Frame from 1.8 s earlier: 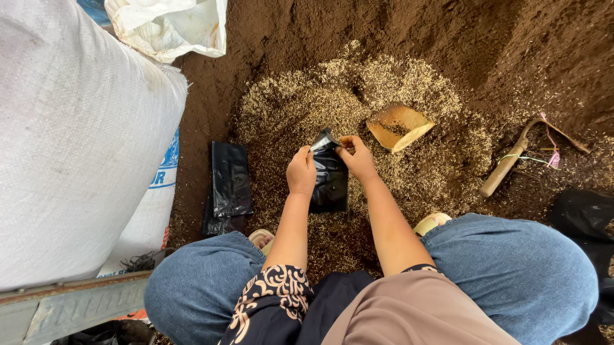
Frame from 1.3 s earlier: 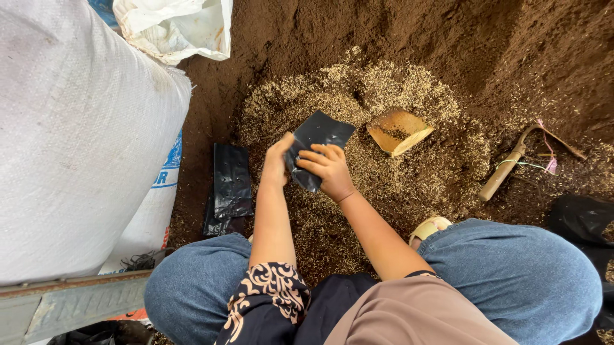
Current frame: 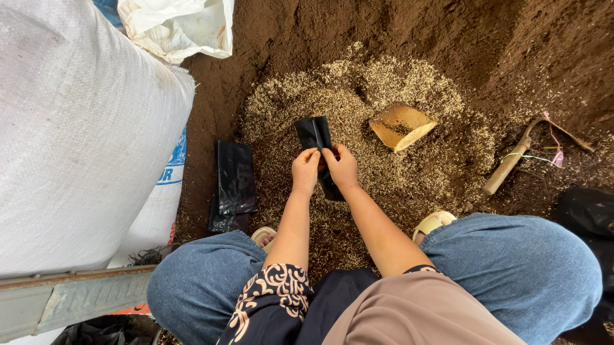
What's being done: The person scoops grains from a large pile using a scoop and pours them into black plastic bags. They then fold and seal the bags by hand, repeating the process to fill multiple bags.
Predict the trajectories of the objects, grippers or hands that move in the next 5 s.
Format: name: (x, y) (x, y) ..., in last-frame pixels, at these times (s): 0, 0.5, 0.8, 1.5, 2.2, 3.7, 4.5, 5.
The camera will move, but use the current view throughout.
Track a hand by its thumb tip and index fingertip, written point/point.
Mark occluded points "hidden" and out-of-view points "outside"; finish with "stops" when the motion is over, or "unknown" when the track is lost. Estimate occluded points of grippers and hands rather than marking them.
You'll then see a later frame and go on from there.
black plastic bag: (319, 149) (328, 151) (335, 134) (325, 129) (317, 142) (327, 148) (333, 161) (326, 156)
left hand: (318, 152)/(321, 149) (307, 154)/(312, 156) (337, 168)/(331, 170) (322, 166)/(319, 165) (281, 135)/(284, 139) (294, 159)/(290, 143) (315, 158)/(316, 152) (287, 165)/(286, 160)
right hand: (325, 150)/(328, 147) (348, 146)/(350, 149) (349, 138)/(354, 138) (342, 150)/(346, 154) (351, 156)/(348, 151) (361, 135)/(364, 136) (349, 155)/(348, 149) (362, 154)/(364, 147)

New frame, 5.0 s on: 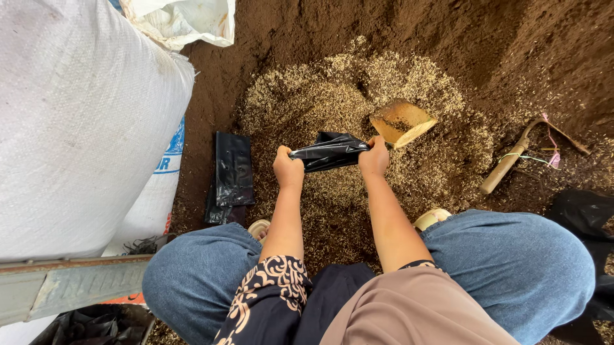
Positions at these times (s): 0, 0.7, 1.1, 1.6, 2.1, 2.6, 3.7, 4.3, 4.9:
black plastic bag: (330, 152) (322, 159) (326, 165) (317, 163) (300, 117) (286, 141) (267, 177) (267, 177) (303, 142)
yellow scoop: (402, 123) (402, 123) (402, 123) (402, 123) (402, 123) (405, 124) (336, 153) (345, 156) (376, 127)
left hand: (291, 160)/(290, 155) (307, 153)/(304, 152) (293, 166)/(289, 160) (299, 160)/(295, 157) (282, 131)/(277, 135) (265, 160)/(269, 165) (315, 163)/(308, 164) (280, 162)/(267, 140) (275, 138)/(266, 125)
right hand: (367, 151)/(369, 144) (328, 160)/(345, 148) (362, 160)/(364, 157) (332, 146)/(335, 144) (358, 121)/(350, 116) (407, 136)/(413, 141) (347, 163)/(356, 141) (353, 155)/(356, 159) (383, 125)/(385, 129)

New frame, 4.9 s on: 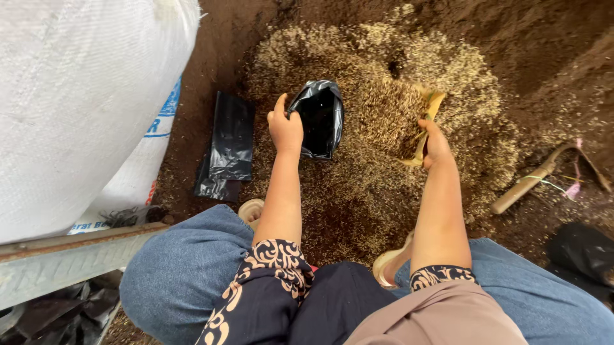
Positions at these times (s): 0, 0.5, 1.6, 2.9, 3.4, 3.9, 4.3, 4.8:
black plastic bag: (317, 119) (304, 121) (313, 121) (345, 134) (344, 137) (362, 120) stops
yellow scoop: (408, 123) (371, 146) (375, 144) (369, 113) (442, 110) (423, 138) (407, 122) (409, 120)
left hand: (291, 115)/(281, 97) (281, 122)/(276, 112) (288, 119)/(284, 109) (333, 140)/(332, 132) (313, 136)/(316, 137) (289, 122)/(274, 124) (334, 90)/(319, 89) (397, 91)/(391, 95)
right hand: (417, 123)/(416, 126) (378, 146)/(385, 150) (376, 150)/(385, 149) (355, 131)/(388, 99) (440, 121)/(487, 100) (423, 148)/(451, 137) (408, 129)/(429, 120) (410, 131)/(428, 123)

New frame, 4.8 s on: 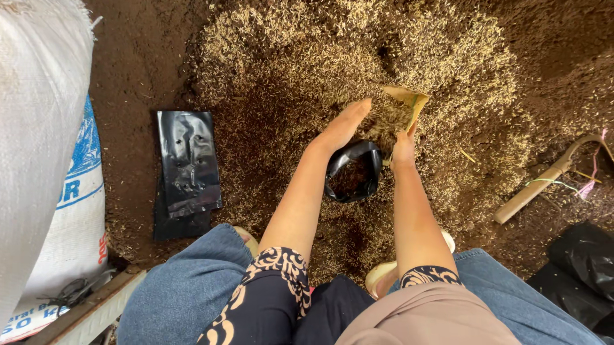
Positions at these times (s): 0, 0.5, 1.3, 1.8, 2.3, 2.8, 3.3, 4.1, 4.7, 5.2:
black plastic bag: (352, 172) (336, 186) (295, 219) (280, 225) (294, 220) (301, 193) (308, 210) (311, 210) (318, 179) (316, 169)
yellow scoop: (395, 117) (409, 116) (353, 180) (311, 187) (410, 133) (392, 150) stops
left hand: (377, 102)/(370, 97) (324, 142)/(330, 138) (304, 167)/(302, 157) (267, 168)/(269, 156) (285, 168)/(263, 155) (295, 181)/(299, 184) (290, 160)/(276, 166) (300, 178)/(293, 182) (278, 147)/(280, 141) (289, 159)/(292, 157)
right hand: (397, 129)/(417, 115) (418, 123)/(432, 117) (366, 156)/(374, 156) (310, 182)/(349, 135) (413, 128)/(453, 136) (334, 146)/(342, 134) (338, 162)/(364, 142) (352, 160)/(367, 142) (335, 156)/(337, 155) (338, 164)/(339, 165)

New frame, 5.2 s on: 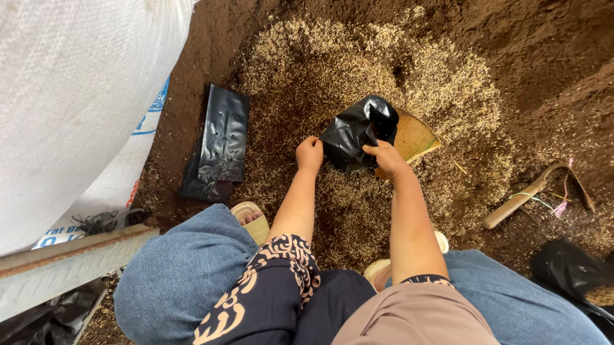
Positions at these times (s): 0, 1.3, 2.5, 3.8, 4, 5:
black plastic bag: (358, 132) (365, 136) (362, 141) (351, 146) (348, 133) (346, 138)
left hand: (319, 143)/(320, 143) (341, 150)/(331, 145) (355, 120)/(358, 110) (333, 163)/(329, 173) (323, 129)/(321, 134) (348, 167)/(334, 164)
right hand: (366, 147)/(365, 149) (344, 144)/(343, 144) (358, 138)/(354, 126) (376, 147)/(393, 121) (386, 129)/(383, 134) (349, 165)/(353, 158)

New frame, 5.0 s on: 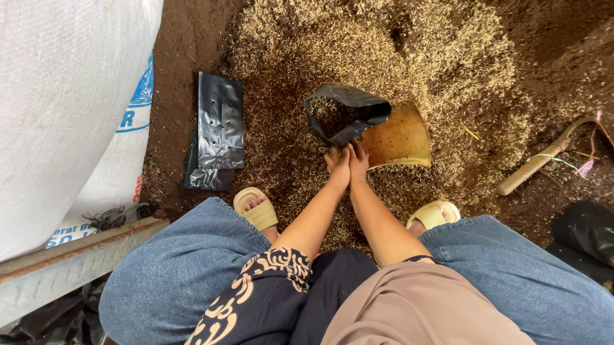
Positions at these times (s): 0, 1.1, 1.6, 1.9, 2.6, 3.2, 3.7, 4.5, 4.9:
black plastic bag: (343, 115) (338, 114) (340, 116) (336, 102) (348, 111) (352, 116) stops
yellow scoop: (397, 137) (397, 137) (397, 137) (397, 137) (397, 137) (397, 137) (422, 110) (422, 45) (434, 38)
left hand: (346, 146)/(333, 144) (336, 149)/(338, 145) (316, 119)/(293, 115) (313, 100)/(314, 111) (318, 106)/(307, 119) (304, 100)/(309, 119) (288, 112)/(289, 113) (364, 46)/(351, 58) (363, 53)/(345, 47)
right hand: (349, 143)/(353, 136) (368, 105)/(356, 99) (369, 106)/(390, 107) (372, 93)/(370, 104) (374, 97)/(385, 99) (408, 97)/(407, 108) (399, 125)/(429, 130) (404, 102)/(433, 93) (404, 102)/(437, 97)

